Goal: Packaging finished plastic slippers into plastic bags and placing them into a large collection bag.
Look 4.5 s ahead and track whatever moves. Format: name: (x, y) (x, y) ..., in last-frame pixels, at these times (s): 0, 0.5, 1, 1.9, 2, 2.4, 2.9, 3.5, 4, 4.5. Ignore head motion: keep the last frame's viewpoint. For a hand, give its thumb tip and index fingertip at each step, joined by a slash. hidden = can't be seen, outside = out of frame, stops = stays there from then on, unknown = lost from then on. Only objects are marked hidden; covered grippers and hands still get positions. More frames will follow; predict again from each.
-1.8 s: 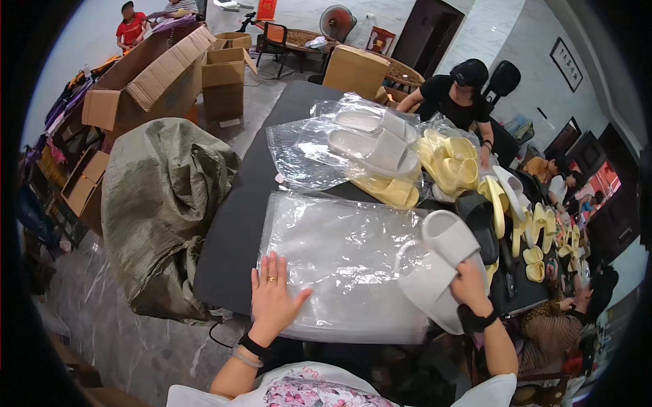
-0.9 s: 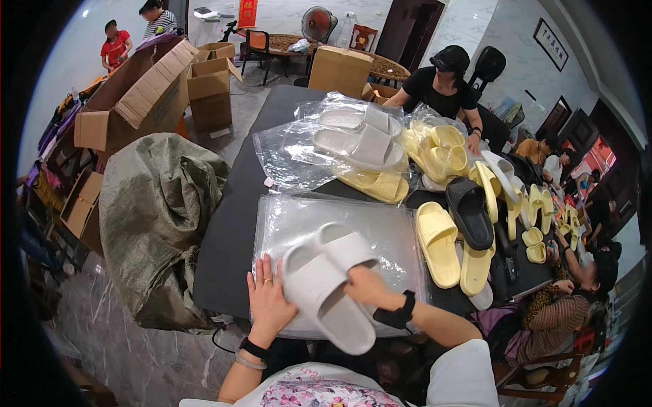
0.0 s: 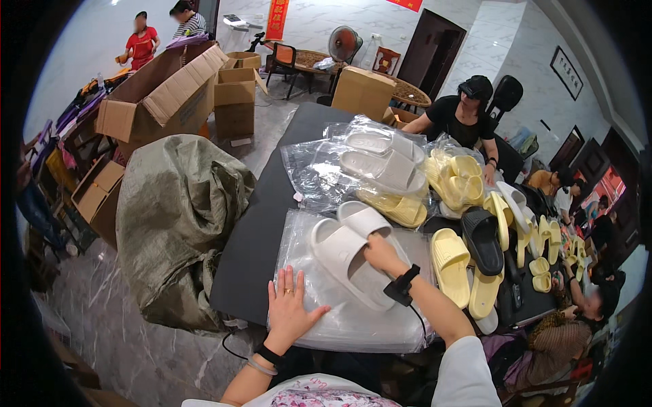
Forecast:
pair of light gray slippers: (357, 252) (375, 286) (524, 189) (500, 205) stops
pair of light gray ribbed slippers: (383, 161) (383, 161) (383, 161) (383, 161) (383, 161) (383, 161) (349, 269) (312, 263) (340, 232) (376, 300)
clear plastic bag: (351, 166) (351, 166) (351, 166) (351, 166) (351, 166) (357, 164) (318, 241) (304, 233) (328, 215) (360, 290)
left hand: (328, 308)/(299, 274) (320, 307)/(291, 272) (315, 306)/(294, 272) (323, 306)/(294, 273) (317, 306)/(289, 275) unknown
right hand: (366, 250)/(363, 242) (387, 290)/(386, 284) (533, 193)/(535, 186) (416, 197)/(423, 200) (409, 186)/(413, 184) (405, 177)/(399, 179) (331, 337)/(323, 336) (328, 232)/(339, 241) (375, 214)/(366, 214) (379, 329)/(369, 328)

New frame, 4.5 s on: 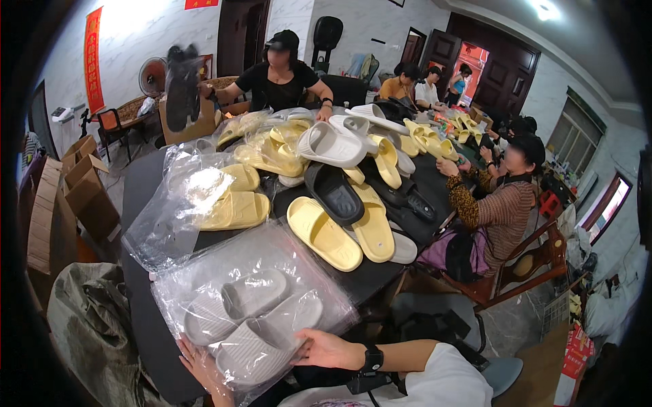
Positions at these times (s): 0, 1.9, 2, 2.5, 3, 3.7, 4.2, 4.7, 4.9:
pair of light gray ribbed slippers: (252, 324) (230, 308) (230, 308) (230, 308) (230, 308) (210, 314) (336, 179) (227, 348) (245, 326)
clear plastic bag: (255, 310) (246, 305) (245, 306) (253, 305) (255, 306) (247, 304) (210, 282) (190, 301) (194, 298)
left hand: (217, 350)/(193, 337) (206, 356)/(185, 343) (206, 356)/(185, 343) (208, 355)/(188, 342) (209, 356)/(189, 343) (220, 353)/(193, 340) (238, 353)/(201, 339) (235, 359)/(204, 339) (234, 356)/(201, 339)
right hand: (295, 334)/(287, 338) (276, 254)/(273, 266) (271, 253)/(269, 266) (293, 254)/(281, 258) (279, 284)/(272, 287) (254, 296)/(247, 290) (367, 178)/(360, 163) (292, 333)/(285, 330) (285, 310)/(281, 307)

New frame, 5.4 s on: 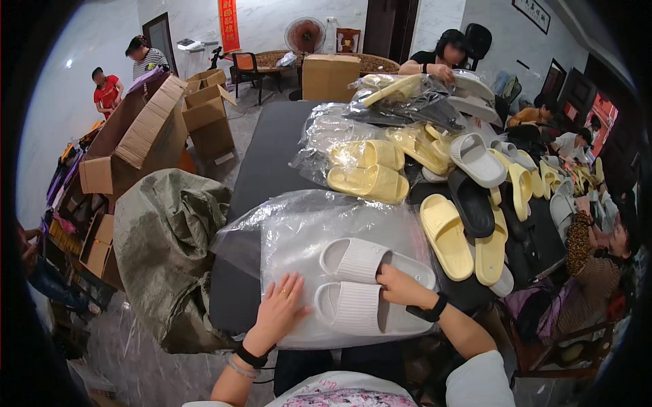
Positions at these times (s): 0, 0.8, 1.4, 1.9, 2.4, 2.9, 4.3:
pair of light gray ribbed slippers: (369, 287) (390, 269) (391, 270) (392, 270) (390, 271) (388, 273) (480, 266)
clear plastic bag: (306, 244) (268, 244) (276, 193) (315, 254) (299, 260) (317, 270) (340, 270)
left hand: (304, 306)/(300, 281) (210, 253)/(219, 251) (255, 246)/(269, 248) (290, 300)/(297, 302) (281, 300)/(284, 294) (309, 309)/(307, 310) (336, 311)/(339, 307)
right hand: (380, 291)/(379, 286) (387, 274)/(386, 266) (380, 273)/(380, 264) (378, 278)/(379, 260) (380, 275)/(381, 269) (390, 275)/(389, 263) (467, 280)/(472, 261)

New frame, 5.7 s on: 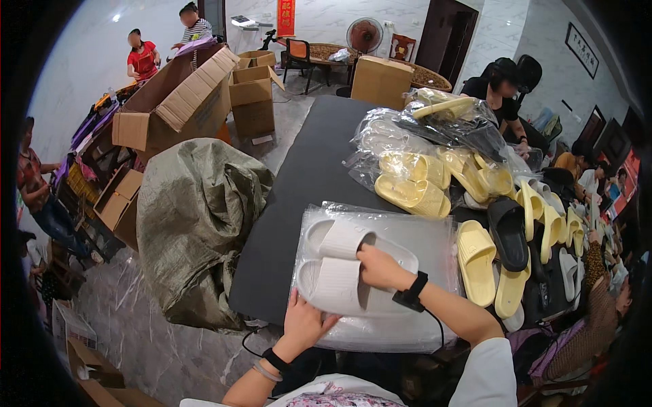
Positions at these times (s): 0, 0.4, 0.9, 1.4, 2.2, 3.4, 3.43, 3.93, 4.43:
pair of light gray ribbed slippers: (349, 267) (363, 262) (409, 273) stops
left hand: (339, 317)/(331, 290) (335, 318)/(326, 292) (325, 311)/(319, 283) (319, 306)/(315, 281) (319, 307)/(314, 280) (321, 306)/(318, 281) (321, 306)/(318, 281) (330, 313)/(323, 285) (325, 307)/(319, 280)
right hand: (364, 269)/(362, 264) (382, 261)/(382, 253) (461, 284)/(464, 271) outside outside outside outside outside outside

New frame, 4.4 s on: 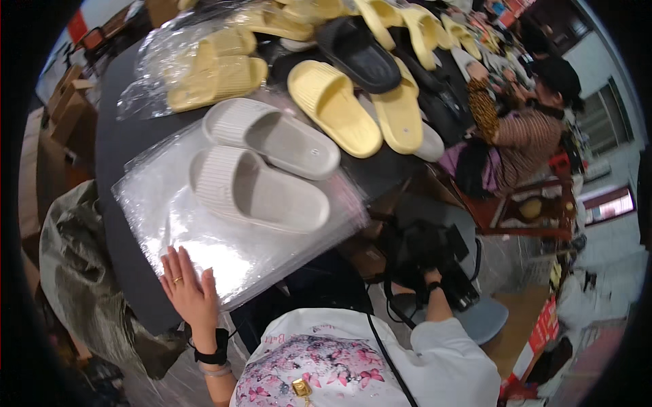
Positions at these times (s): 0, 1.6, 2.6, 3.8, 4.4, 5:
pair of light gray ribbed slippers: (265, 165) (265, 165) (239, 212) (404, 6) stops
clear plastic bag: (236, 201) (236, 201) (236, 201) (236, 201) (234, 202) (229, 222)
left hand: (206, 270)/(180, 249) (209, 281)/(180, 262) (220, 273)/(192, 254) (214, 272)/(185, 254) (183, 253)/(151, 241) (192, 257)/(162, 243)
right hand: (422, 269)/(427, 269) (428, 249)/(427, 252) (249, 205)/(242, 199) (359, 19)/(356, 7) (308, 175)/(319, 137) (271, 203)/(264, 190)

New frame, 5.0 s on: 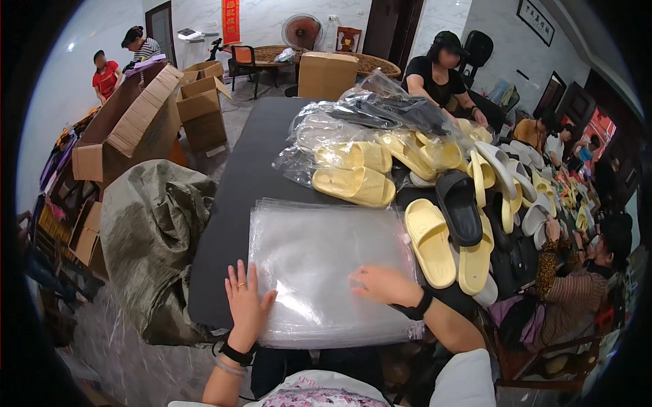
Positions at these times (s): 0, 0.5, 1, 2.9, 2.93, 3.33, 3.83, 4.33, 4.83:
pair of yellow slippers in a clear bag: (352, 173) (352, 173) (352, 169) (332, 269) (330, 268) (319, 265) (316, 266) (313, 270) (310, 263)
left hand: (271, 293)/(254, 268) (319, 312)/(311, 292) (324, 311)/(316, 289) (267, 281)/(259, 262) (267, 279)/(259, 260) (257, 303)/(245, 289) (253, 305)/(247, 301) (251, 306)/(245, 294) (254, 307)/(249, 295)
right hand: (357, 289)/(354, 277) (360, 261)/(354, 253) (364, 190)/(362, 187) (407, 183)/(414, 173) (407, 185)/(413, 174) (411, 242)/(407, 250) (411, 249)/(402, 256) (425, 273)/(414, 286) (392, 253)/(390, 258)

